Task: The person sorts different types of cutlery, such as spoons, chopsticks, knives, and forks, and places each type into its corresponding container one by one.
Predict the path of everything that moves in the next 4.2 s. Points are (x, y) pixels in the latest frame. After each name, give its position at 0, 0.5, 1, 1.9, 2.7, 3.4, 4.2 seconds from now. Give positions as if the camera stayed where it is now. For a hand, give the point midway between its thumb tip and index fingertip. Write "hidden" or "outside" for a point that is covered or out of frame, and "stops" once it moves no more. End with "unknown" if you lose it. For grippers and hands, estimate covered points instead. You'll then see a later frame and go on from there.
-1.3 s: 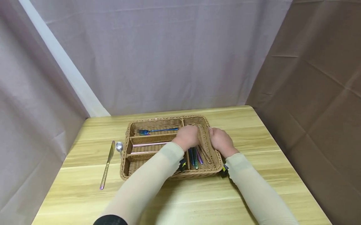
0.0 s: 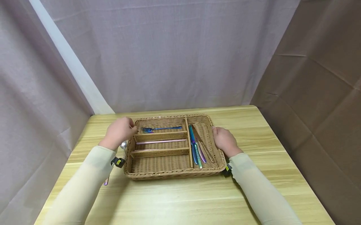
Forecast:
iridescent gold knife: (107, 180) (107, 180) (114, 161) (113, 163) (113, 157) (131, 147) (175, 134)
left hand: (140, 130) (123, 146) (120, 161) (119, 163) (121, 156) (134, 144) (173, 134)

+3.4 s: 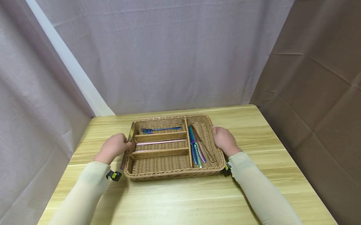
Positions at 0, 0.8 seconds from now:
iridescent gold knife: (128, 146) (170, 133)
left hand: (134, 145) (172, 134)

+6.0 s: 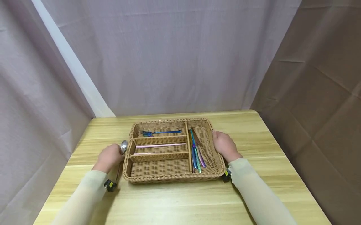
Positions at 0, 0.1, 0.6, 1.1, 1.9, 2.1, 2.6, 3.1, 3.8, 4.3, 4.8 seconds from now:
silver spoon: (121, 157) (121, 157) (121, 154) (117, 146) (141, 147) (150, 150) (162, 160) (166, 163) (167, 166) stops
left hand: (130, 156) (130, 156) (128, 153) (123, 148) (148, 146) (156, 150) (169, 159) (173, 162) (170, 163) (168, 164) (167, 161)

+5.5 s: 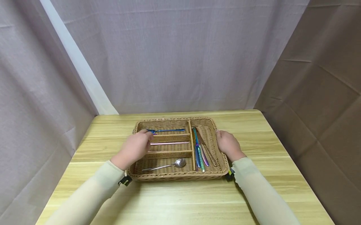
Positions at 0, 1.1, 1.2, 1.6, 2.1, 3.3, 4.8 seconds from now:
silver spoon: hidden hidden hidden (131, 140) (130, 141) (153, 148) (167, 168)
left hand: (155, 141) (140, 143) (140, 144) (137, 145) (135, 145) (155, 150) (168, 166)

